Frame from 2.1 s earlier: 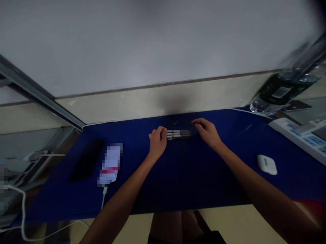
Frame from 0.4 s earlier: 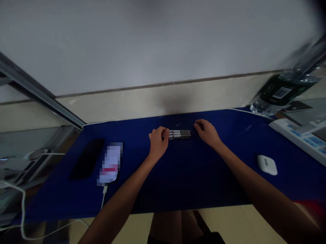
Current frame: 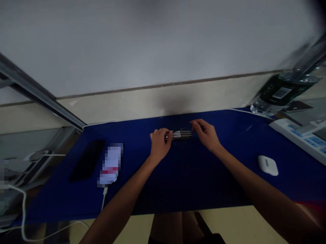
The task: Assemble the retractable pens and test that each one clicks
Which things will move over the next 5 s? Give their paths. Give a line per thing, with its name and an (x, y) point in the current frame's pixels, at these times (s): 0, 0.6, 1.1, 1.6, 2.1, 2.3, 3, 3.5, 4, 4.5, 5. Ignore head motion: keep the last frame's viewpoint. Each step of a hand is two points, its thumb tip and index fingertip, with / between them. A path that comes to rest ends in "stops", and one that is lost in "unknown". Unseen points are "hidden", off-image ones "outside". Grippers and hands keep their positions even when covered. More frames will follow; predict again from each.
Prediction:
right hand: (195, 123)/(191, 126) (187, 130)/(187, 135) (189, 127)/(191, 138) (187, 130)/(185, 130) (187, 130)/(187, 133) (186, 131)/(186, 131) (187, 131)/(186, 131) (186, 131)/(185, 130) (187, 131)/(186, 130) stops

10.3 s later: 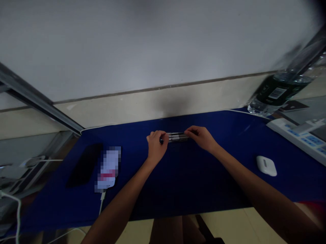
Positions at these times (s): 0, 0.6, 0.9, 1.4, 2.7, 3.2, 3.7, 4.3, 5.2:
left hand: (167, 135)/(167, 137) (167, 135)/(167, 136) (167, 135)/(167, 136) (167, 135)/(167, 137) (173, 138)/(173, 138) (177, 141)/(177, 140) (174, 138)/(174, 139) (169, 135)/(169, 137) (170, 135)/(170, 137)
right hand: (185, 132)/(185, 135) (185, 132)/(186, 135) (185, 131)/(187, 138) (186, 131)/(188, 139) (184, 132)/(188, 142) (189, 127)/(188, 139) (196, 132)/(198, 131) (191, 127)/(189, 126) (190, 128)/(188, 127)

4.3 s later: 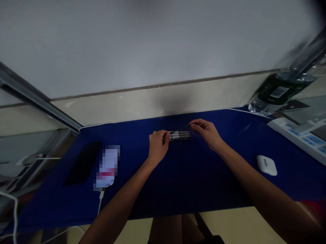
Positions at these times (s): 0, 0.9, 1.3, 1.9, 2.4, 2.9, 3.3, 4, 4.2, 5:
left hand: (169, 133)/(169, 136) (169, 134)/(170, 135) (173, 136)/(174, 135) (175, 138)/(177, 132) (174, 137)/(174, 134) (176, 139)/(176, 134) (173, 136)/(172, 138) (177, 138)/(176, 136) (177, 138)/(177, 137) (154, 131)/(153, 132)
right hand: (191, 125)/(189, 124) (190, 127)/(188, 125) (183, 136)/(180, 133) (182, 136)/(181, 136) (182, 135)/(182, 138) (181, 136)/(184, 143) (180, 139)/(182, 142) (180, 138)/(180, 139) (180, 138)/(181, 142) (185, 132)/(186, 137)

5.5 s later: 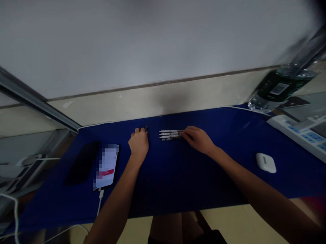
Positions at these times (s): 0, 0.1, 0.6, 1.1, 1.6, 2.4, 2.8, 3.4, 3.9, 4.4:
left hand: (147, 132)/(145, 133) (146, 132)/(144, 133) (175, 141)/(173, 137) (176, 141)/(173, 139) (173, 140)/(174, 136) (174, 139)/(174, 136) (175, 139)/(174, 136) (174, 140)/(176, 137) (177, 141)/(173, 140) (176, 141)/(174, 140)
right hand: (183, 134)/(184, 138) (183, 134)/(184, 138) (182, 135)/(184, 140) (181, 137)/(181, 138) (180, 139)/(177, 136) (179, 139)/(177, 138) (179, 139)/(178, 144) (179, 139)/(179, 145) (179, 140)/(178, 146) (180, 142)/(178, 146)

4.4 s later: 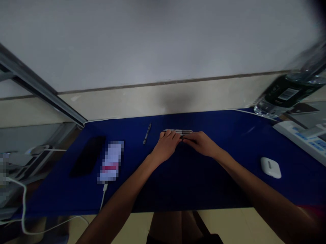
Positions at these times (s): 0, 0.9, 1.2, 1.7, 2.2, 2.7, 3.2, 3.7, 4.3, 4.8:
left hand: (181, 140)/(178, 139) (176, 136)/(177, 133) (177, 136)/(178, 133) (179, 137)/(179, 134) (178, 136)/(178, 133) (180, 137)/(178, 134) (177, 135)/(174, 135) (172, 132)/(170, 135) (166, 128)/(166, 135) (168, 129)/(167, 134)
right hand: (184, 141)/(182, 145) (186, 134)/(186, 138) (186, 135)/(184, 133) (185, 136)/(186, 135) (185, 136)/(186, 133) (184, 138)/(182, 133) (187, 134)/(186, 131) (197, 123)/(195, 126) (197, 129)/(198, 131) (196, 128)/(198, 132)

